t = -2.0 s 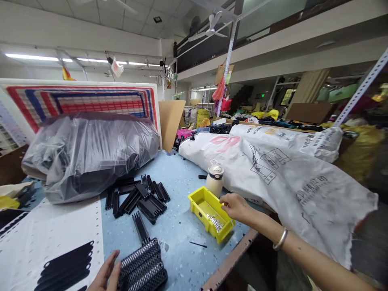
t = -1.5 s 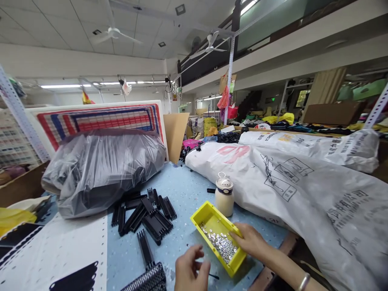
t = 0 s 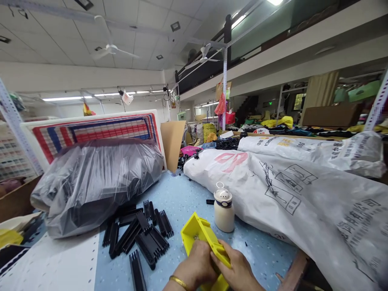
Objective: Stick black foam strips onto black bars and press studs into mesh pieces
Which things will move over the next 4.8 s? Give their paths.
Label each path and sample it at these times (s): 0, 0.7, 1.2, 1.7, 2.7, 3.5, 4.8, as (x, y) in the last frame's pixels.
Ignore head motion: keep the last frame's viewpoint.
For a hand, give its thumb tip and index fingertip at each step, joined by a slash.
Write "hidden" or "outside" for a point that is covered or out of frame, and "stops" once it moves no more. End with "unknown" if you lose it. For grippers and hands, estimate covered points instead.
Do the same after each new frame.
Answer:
yellow plastic parts bin: (205, 247) (205, 241) (204, 240) (210, 257) (214, 252) (215, 256) (215, 251)
left hand: (220, 274)/(222, 264) (219, 273)/(219, 253) (218, 256)/(217, 255) (212, 236)/(202, 235) unknown
right hand: (212, 251)/(211, 242) (213, 251)/(210, 245) (214, 250)/(212, 245) (216, 249)/(214, 248) (225, 248)/(238, 270) (225, 256)/(235, 273) outside

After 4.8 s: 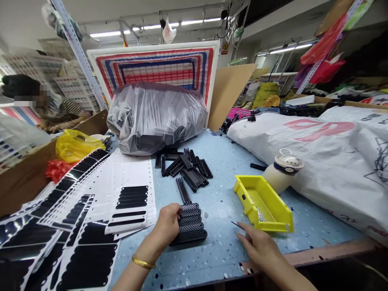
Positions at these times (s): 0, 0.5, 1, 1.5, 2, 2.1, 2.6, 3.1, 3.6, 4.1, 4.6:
left hand: (182, 218)/(185, 215) (183, 219)/(191, 214) (180, 214)/(188, 212) (177, 210)/(183, 208) (173, 210)/(179, 212) (177, 211)/(183, 213) (175, 215)/(183, 217) (168, 213)/(176, 211) (168, 214)/(176, 212) (168, 217)/(181, 212) (147, 223)/(168, 210)
right hand: (238, 231)/(234, 226) (238, 232)/(235, 225) (214, 210)/(209, 211) (195, 203)/(192, 204) (199, 206)/(195, 207) (198, 207)/(194, 209) (212, 215)/(196, 204) (218, 222)/(195, 207) stops

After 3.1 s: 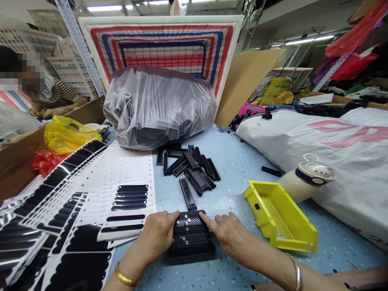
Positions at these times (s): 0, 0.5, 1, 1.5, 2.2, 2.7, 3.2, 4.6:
left hand: (170, 221)/(179, 217) (170, 221)/(178, 219) (170, 225)/(184, 219) (145, 230)/(169, 216) (156, 231)/(172, 217) (161, 237)/(179, 221) stops
right hand: (226, 234)/(200, 214) (225, 234)/(202, 213) (224, 236)/(201, 214) (223, 234)/(200, 212) (215, 228)/(197, 212) (210, 237)/(188, 219) (229, 243)/(204, 219) (227, 238)/(203, 220)

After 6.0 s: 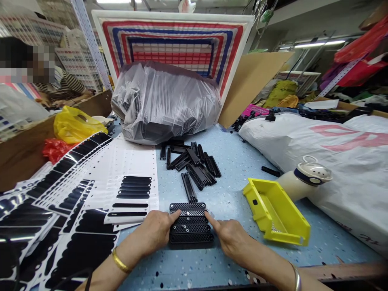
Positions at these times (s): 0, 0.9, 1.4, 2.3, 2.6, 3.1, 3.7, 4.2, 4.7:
left hand: (165, 224)/(180, 211) (164, 225)/(177, 215) (184, 213)/(184, 219) (177, 219)/(178, 226) (170, 222)/(180, 220) (169, 228)/(181, 222) (164, 232)/(181, 219) (165, 231)/(180, 218) (161, 232)/(178, 219)
right hand: (224, 234)/(204, 213) (212, 221)/(198, 211) (204, 225)/(184, 210) (202, 216)/(191, 214) (211, 231)/(191, 215) (214, 237)/(191, 217) (223, 242)/(201, 220) (221, 238)/(203, 222) (222, 236)/(203, 219)

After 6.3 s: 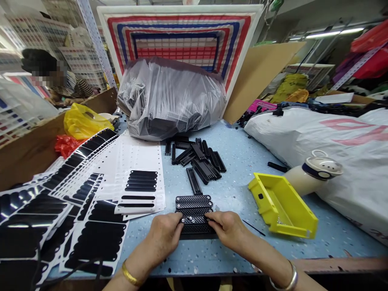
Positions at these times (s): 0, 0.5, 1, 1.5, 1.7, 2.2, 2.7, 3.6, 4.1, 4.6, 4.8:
left hand: (179, 223)/(184, 223) (169, 237)/(184, 221) (169, 236)/(184, 221) (170, 236)/(184, 221) (169, 237)/(184, 220) (163, 237)/(180, 221) (162, 238)/(179, 222) (184, 218)/(184, 226) (178, 232)/(186, 224) (177, 243)/(186, 234) (177, 242)/(186, 230)
right hand: (213, 221)/(203, 219) (234, 241)/(209, 221) (237, 245)/(212, 221) (231, 234)/(209, 219) (228, 229)/(211, 217) (231, 236)/(210, 217) (231, 235)/(211, 217) (206, 222)/(203, 228) (218, 233)/(206, 225) (217, 249)/(210, 250) (215, 244)/(211, 254)

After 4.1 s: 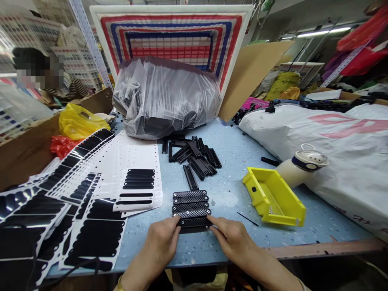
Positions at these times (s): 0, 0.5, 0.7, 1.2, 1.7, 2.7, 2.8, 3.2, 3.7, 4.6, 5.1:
yellow plastic parts bin: (273, 196) (273, 196) (273, 196) (273, 196) (273, 196) (273, 196) (273, 196) (273, 196) (273, 196) (269, 195) (251, 182)
left hand: (176, 225)/(183, 218) (175, 236)/(183, 226) (174, 235)/(183, 224) (177, 235)/(186, 222) (177, 235)/(187, 223) (172, 237)/(182, 224) (171, 238)/(181, 223) (165, 243)/(179, 223) (171, 236)/(179, 224) (173, 229)/(181, 211) (130, 221)/(134, 215)
right hand: (214, 225)/(203, 218) (214, 240)/(207, 242) (211, 236)/(208, 246) (210, 221)/(204, 221) (226, 243)/(206, 223) (229, 242)/(211, 222) (229, 242)/(212, 222) (228, 242)/(211, 222) (203, 214)/(201, 223) (280, 192)/(275, 193) unknown

